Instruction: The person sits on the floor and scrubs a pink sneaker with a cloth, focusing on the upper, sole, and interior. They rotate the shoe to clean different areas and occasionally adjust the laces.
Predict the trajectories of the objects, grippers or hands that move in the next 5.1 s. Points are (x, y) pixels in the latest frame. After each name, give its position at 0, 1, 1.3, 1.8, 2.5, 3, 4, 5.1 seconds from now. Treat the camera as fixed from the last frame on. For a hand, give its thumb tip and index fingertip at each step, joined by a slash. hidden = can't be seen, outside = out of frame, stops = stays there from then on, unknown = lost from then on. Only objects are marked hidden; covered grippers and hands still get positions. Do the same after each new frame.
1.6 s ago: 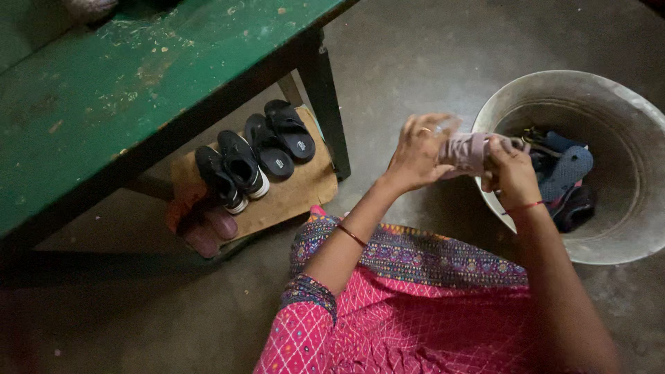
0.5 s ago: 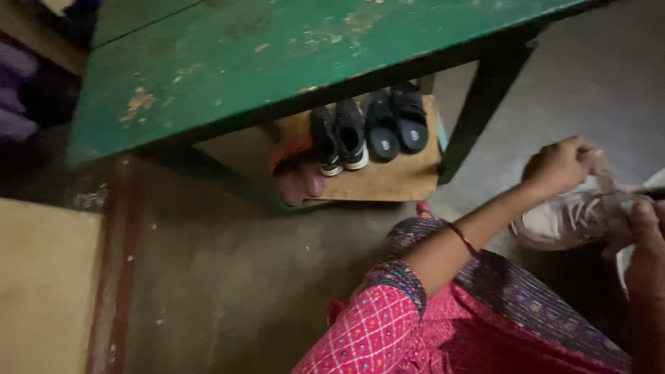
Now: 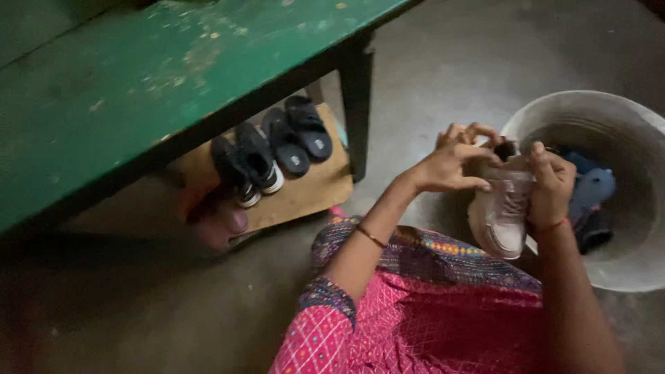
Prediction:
pink sneaker: (504, 203) (484, 202) (494, 151) (512, 154) (511, 158) (495, 195) (504, 192) (467, 181)
left hand: (489, 193)/(495, 168) (483, 163)/(475, 160) (468, 143)/(468, 153) (473, 140)/(480, 148) (481, 147)/(484, 154) (487, 155)/(491, 149) (493, 185)/(487, 166) (462, 162)/(471, 141)
right hand: (539, 149)/(523, 168) (517, 151)/(519, 153) (472, 172)/(484, 165) (487, 168)/(492, 163) (493, 166)/(498, 160) (506, 162)/(505, 165) (526, 159)/(541, 152) (516, 168)/(518, 152)

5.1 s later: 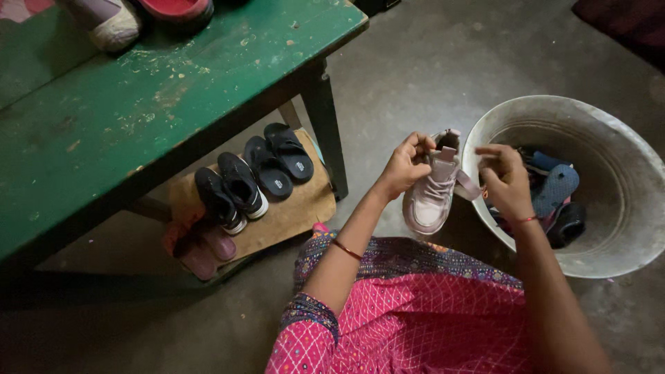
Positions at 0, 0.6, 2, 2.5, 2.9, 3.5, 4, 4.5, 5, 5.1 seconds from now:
pink sneaker: (435, 185) (452, 158) (445, 147) (394, 147) (396, 155) (405, 151) (413, 146) (425, 146) (416, 144) (424, 145)
dark grey cloth with orange trim: hidden hidden hidden (483, 187) (489, 183) (513, 152) (515, 122) (464, 154) (492, 153) (487, 149)
left hand: (428, 168)/(433, 148) (420, 177)/(437, 161) (438, 177)/(435, 158) (403, 151)/(398, 151) (406, 162)/(397, 161) (415, 157)/(410, 159) (419, 154)/(420, 153) (422, 157)/(430, 163) (398, 147)/(419, 150) (405, 152)/(425, 154)
right hand: (478, 168)/(478, 153) (462, 190)/(456, 183) (473, 183)/(467, 170) (496, 186)/(507, 189) (481, 181)/(503, 195) (526, 138)/(513, 151) (513, 140)/(518, 136) (467, 179)/(463, 149) (497, 177)/(497, 145) (494, 173)/(499, 140)

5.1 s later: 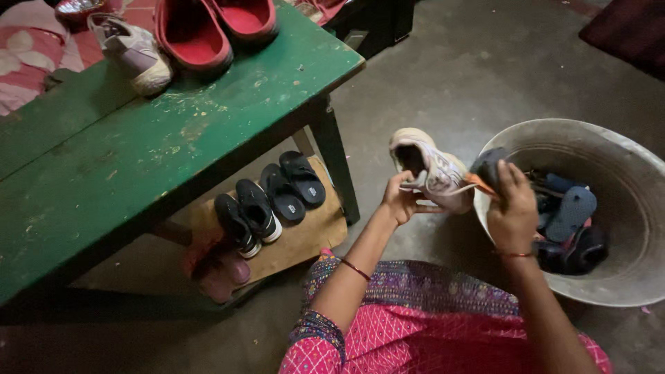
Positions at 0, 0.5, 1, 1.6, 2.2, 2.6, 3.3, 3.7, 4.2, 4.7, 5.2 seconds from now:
pink sneaker: (430, 169) (411, 157) (422, 169) (433, 170) (427, 175) (424, 173) (438, 195) (441, 191) (438, 192) (440, 178) (446, 203)
dark grey cloth with orange trim: (486, 171) (475, 197) (453, 172) (506, 165) (469, 184) (484, 186) (463, 181) (497, 173) (459, 180) (502, 166) (466, 167)
left hand: (412, 175)/(432, 177) (390, 163)/(410, 159) (418, 191)/(422, 189) (415, 187)/(424, 170) (420, 188)/(425, 184) (427, 188)/(419, 182) (431, 205)/(421, 200) (423, 202)/(415, 183) (426, 197)/(419, 183) (416, 186)/(426, 181) (430, 200)/(436, 199)
right hand: (495, 194)/(497, 163) (486, 209)/(473, 192) (447, 200)/(450, 180) (511, 182)/(522, 158) (475, 201)/(474, 176) (492, 184)/(494, 177) (470, 189)/(462, 181) (498, 186)/(499, 169) (456, 198)/(443, 190) (506, 182)/(507, 164) (472, 189)/(474, 169)

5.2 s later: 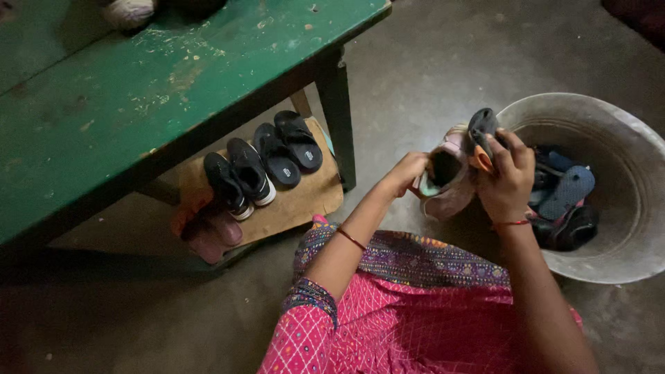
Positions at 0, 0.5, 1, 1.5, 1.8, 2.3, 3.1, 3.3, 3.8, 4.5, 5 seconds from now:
pink sneaker: (450, 175) (449, 165) (444, 154) (427, 128) (442, 148) (438, 137) (455, 153) (453, 153) (451, 156) (453, 156) (451, 150)
dark grey cloth with orange trim: (482, 136) (543, 147) (540, 146) (521, 149) (486, 154) (454, 149) (499, 162) (495, 149) (487, 157) (491, 161) (504, 152)
left hand: (433, 170)/(439, 169) (424, 162)/(432, 163) (421, 156)/(426, 157) (407, 139)/(413, 139) (427, 155)/(430, 155) (429, 148)/(437, 153) (436, 162)/(438, 161) (435, 163)/(438, 162) (432, 165)/(435, 163) (433, 166)/(438, 164) (434, 160)/(437, 159)
right hand: (484, 161)/(490, 139) (577, 139)/(553, 136) (604, 142)/(543, 121) (541, 145)/(530, 138) (498, 155)/(495, 151) (451, 176)/(465, 142) (486, 163)/(510, 145) (488, 159)/(511, 142) (464, 184)/(493, 137) (471, 180)/(493, 144) (491, 168)/(512, 136)

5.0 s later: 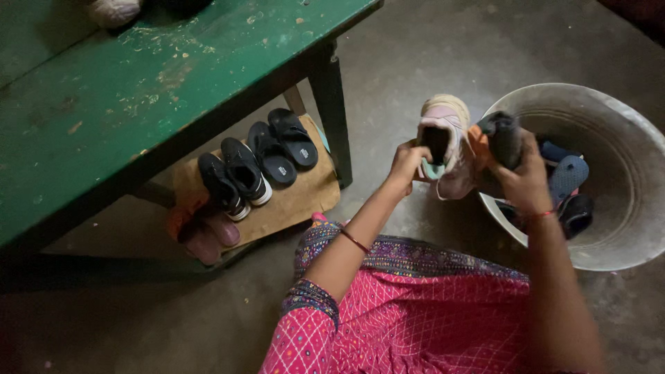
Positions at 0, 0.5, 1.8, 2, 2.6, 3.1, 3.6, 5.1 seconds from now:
pink sneaker: (445, 143) (442, 139) (432, 131) (430, 129) (445, 148) (446, 149) (444, 145) (451, 147)
dark grey cloth with orange trim: (498, 143) (490, 152) (475, 147) (472, 149) (488, 151) (477, 153) (477, 168) (488, 150)
left hand: (428, 154)/(431, 152) (426, 152)/(428, 149) (420, 148)/(424, 143) (420, 145)/(423, 139) (420, 149)/(427, 148) (426, 153)/(431, 151) (420, 149)/(427, 145) (429, 154)/(441, 137)
right hand: (486, 160)/(505, 127) (478, 167)/(495, 136) (462, 166)/(487, 146) (460, 169)/(487, 145) (482, 171)/(509, 136) (476, 172)/(491, 133) (486, 167)/(481, 141) (498, 143)/(505, 135)

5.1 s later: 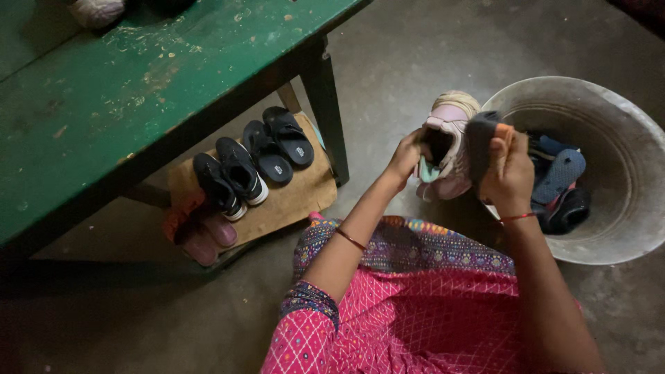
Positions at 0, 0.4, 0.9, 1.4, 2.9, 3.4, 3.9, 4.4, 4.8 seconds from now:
pink sneaker: (448, 143) (437, 141) (419, 126) (420, 125) (472, 117) (473, 150) (467, 155) (452, 153) (445, 164)
dark grey cloth with orange trim: (485, 145) (459, 141) (487, 136) (452, 151) (526, 162) (529, 170) (524, 176) (506, 167) (525, 162)
left hand: (426, 151)/(438, 133) (420, 148)/(426, 137) (399, 134)/(408, 134) (403, 136)/(405, 133) (420, 110)/(427, 127) (439, 156)/(441, 133) (443, 150)/(439, 142) (438, 129)/(430, 141) (439, 133)/(424, 148)
right hand: (495, 139)/(502, 130) (458, 161)/(464, 128) (479, 150)/(496, 121) (458, 174)/(449, 139) (518, 142)/(511, 137) (518, 156)/(506, 156) (510, 159)/(504, 157) (486, 160)/(493, 158) (504, 147)/(519, 131)

